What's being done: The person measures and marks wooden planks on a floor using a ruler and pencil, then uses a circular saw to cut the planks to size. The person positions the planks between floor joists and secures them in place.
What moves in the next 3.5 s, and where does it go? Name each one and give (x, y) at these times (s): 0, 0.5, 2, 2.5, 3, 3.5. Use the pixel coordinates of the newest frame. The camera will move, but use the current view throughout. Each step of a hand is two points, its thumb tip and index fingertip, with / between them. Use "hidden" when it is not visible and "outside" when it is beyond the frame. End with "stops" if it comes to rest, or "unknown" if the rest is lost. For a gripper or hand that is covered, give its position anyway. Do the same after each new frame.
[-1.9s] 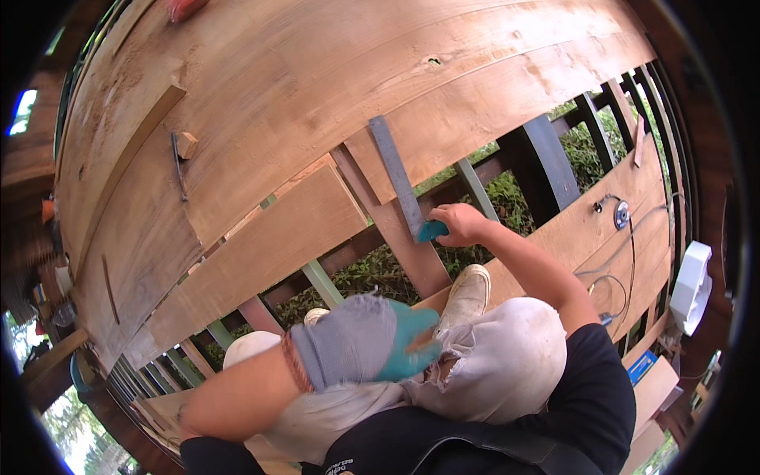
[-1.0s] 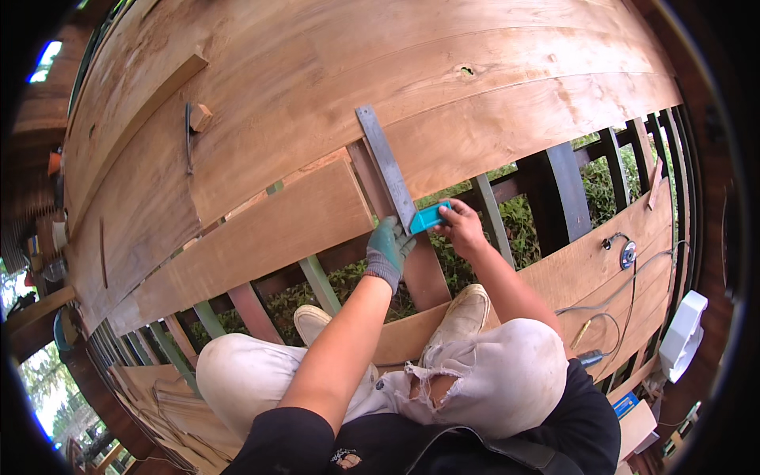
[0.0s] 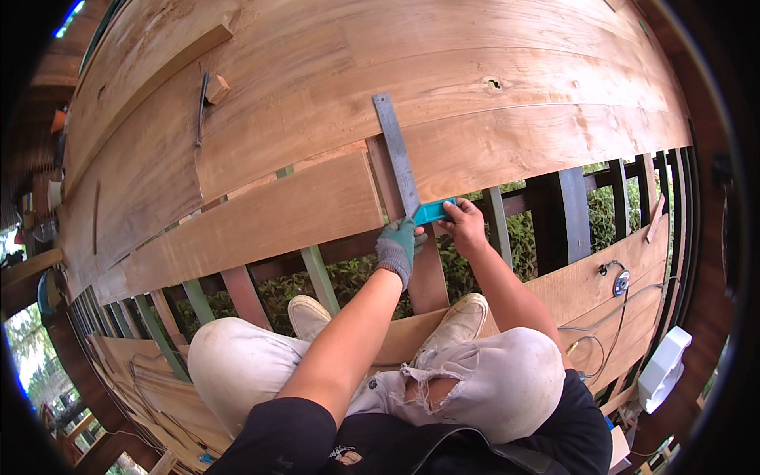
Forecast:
left hand: (410, 218)/(413, 219) (412, 224)/(404, 216) (445, 223)/(445, 200) stops

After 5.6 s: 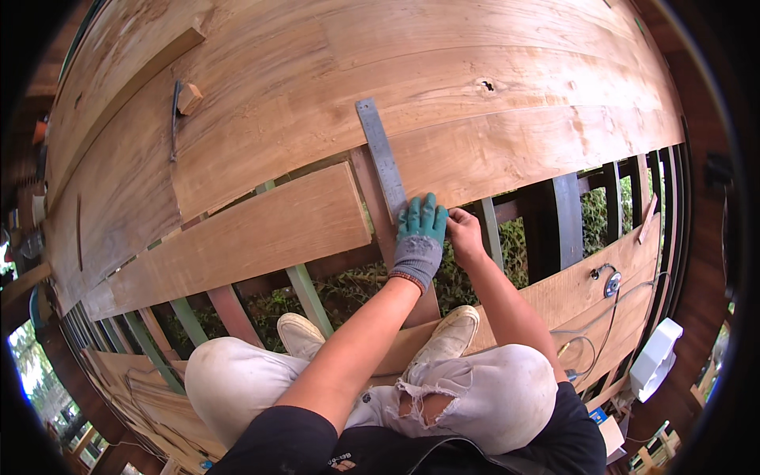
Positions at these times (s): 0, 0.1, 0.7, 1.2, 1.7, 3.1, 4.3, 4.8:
left hand: (436, 230)/(438, 207) (435, 230)/(437, 206) (426, 229)/(428, 204) (432, 225)/(433, 202) (432, 225)/(433, 203) (422, 239)/(428, 247) (433, 226)/(433, 208) (437, 223)/(439, 211)

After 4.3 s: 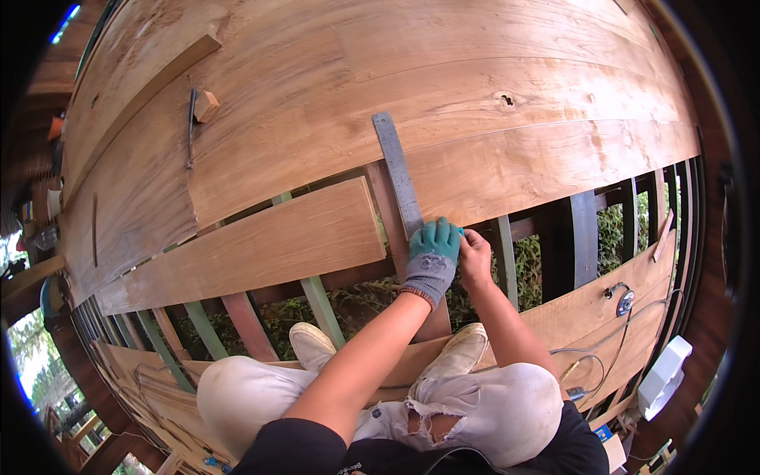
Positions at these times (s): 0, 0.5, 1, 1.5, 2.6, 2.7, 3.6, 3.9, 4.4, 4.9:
steel try square with teal handle: (403, 188) (404, 186) (408, 184) (412, 183) (416, 175) stops
green pencil: hidden hidden hidden outside (412, 212) (412, 213) (411, 217) (405, 219) (397, 215) (395, 220)
left hand: (448, 246)/(449, 228) (452, 243)/(455, 231) (451, 242)/(457, 229) (455, 239)/(459, 231) (461, 234)/(461, 221) (461, 233)/(460, 221) (461, 239)/(460, 220) (462, 240)/(462, 223) (460, 239)/(463, 229) (459, 233)/(459, 221)
right hand: (456, 230)/(450, 233) (456, 231)/(452, 234) (604, 445)/(608, 443) outside (408, 221)/(411, 216) (408, 221)/(411, 217) (406, 225)/(414, 220) (404, 226)/(412, 221) (400, 228)/(407, 222) (397, 232)/(405, 224)

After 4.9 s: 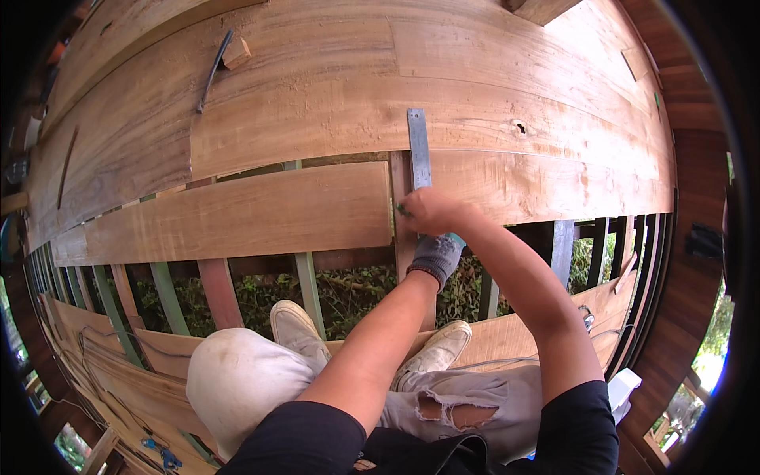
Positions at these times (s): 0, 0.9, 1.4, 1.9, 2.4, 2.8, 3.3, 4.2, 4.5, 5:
steel try square with teal handle: (420, 173) (419, 165) (423, 205) (424, 199) (424, 187) (424, 182) (424, 184) (424, 184) (422, 189) (422, 176)
green pencil: (404, 210) (410, 195) (409, 174) (413, 163) (419, 153) (428, 149) (428, 151) (426, 152) (427, 168) (421, 209)
right hand: (405, 222)/(411, 217) (411, 204)/(414, 200) (408, 179)/(414, 179) (407, 169)/(415, 170) (415, 161)/(414, 158) (421, 153)/(419, 149) (423, 155)/(419, 151) (421, 156)/(419, 153) (421, 172)/(419, 170) (416, 216)/(417, 213)

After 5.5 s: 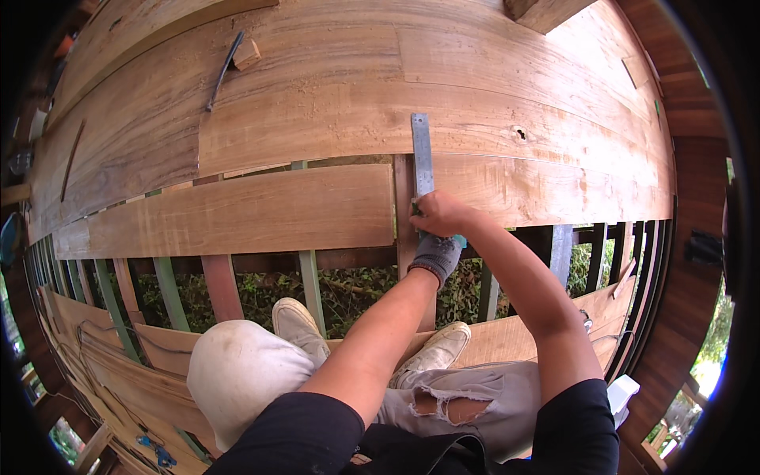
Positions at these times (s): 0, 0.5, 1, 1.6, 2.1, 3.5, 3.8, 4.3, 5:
steel try square with teal handle: (424, 178) (423, 173) (425, 179) (426, 180) (425, 178) (439, 191) (492, 191) (542, 124) (369, 192)
green pencil: (416, 209) (427, 193) (421, 218) (418, 222) (422, 213) (503, 230) (502, 220) (496, 185) (382, 257)
left hand: (452, 242)/(450, 230) (451, 242)/(455, 233) (453, 243)/(454, 228) (456, 242)/(454, 228) (456, 242)/(456, 225) (465, 257)/(472, 240) (530, 227)/(534, 206) (522, 146)/(508, 73) (341, 255)/(338, 232)
right hand: (414, 219)/(418, 216) (421, 201)/(423, 201) (422, 227)/(419, 221) (419, 231)/(422, 224) (421, 222)/(418, 215) (491, 224)/(487, 226) (514, 195)/(502, 198) (523, 167)/(475, 177) (369, 243)/(365, 240)

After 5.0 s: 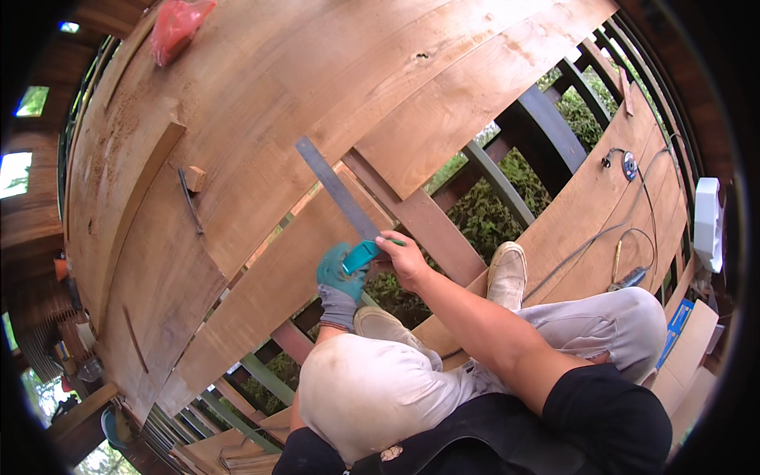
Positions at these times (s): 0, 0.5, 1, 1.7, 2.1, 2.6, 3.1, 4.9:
steel try square with teal handle: (347, 202) (356, 217) (359, 209) (361, 206) (361, 203) (360, 206) (357, 207) (607, 255)
green pencil: (395, 241) (405, 252) (409, 249) (412, 246) (411, 246) (407, 245) (406, 246) hidden
left hand: (365, 263)/(348, 248) (373, 270)/(358, 242) (379, 266)/(362, 221) (382, 261)/(365, 214) (381, 261)/(364, 215) (378, 261)/(363, 217) (378, 263)/(362, 217) (328, 226)/(337, 218)
right hand: (375, 238)/(373, 238) (387, 249)/(387, 244) (392, 245)/(393, 241) (395, 241)/(395, 237) (394, 240)/(394, 237) (389, 240)/(390, 235) (388, 242)/(389, 237) (591, 255)/(591, 253)

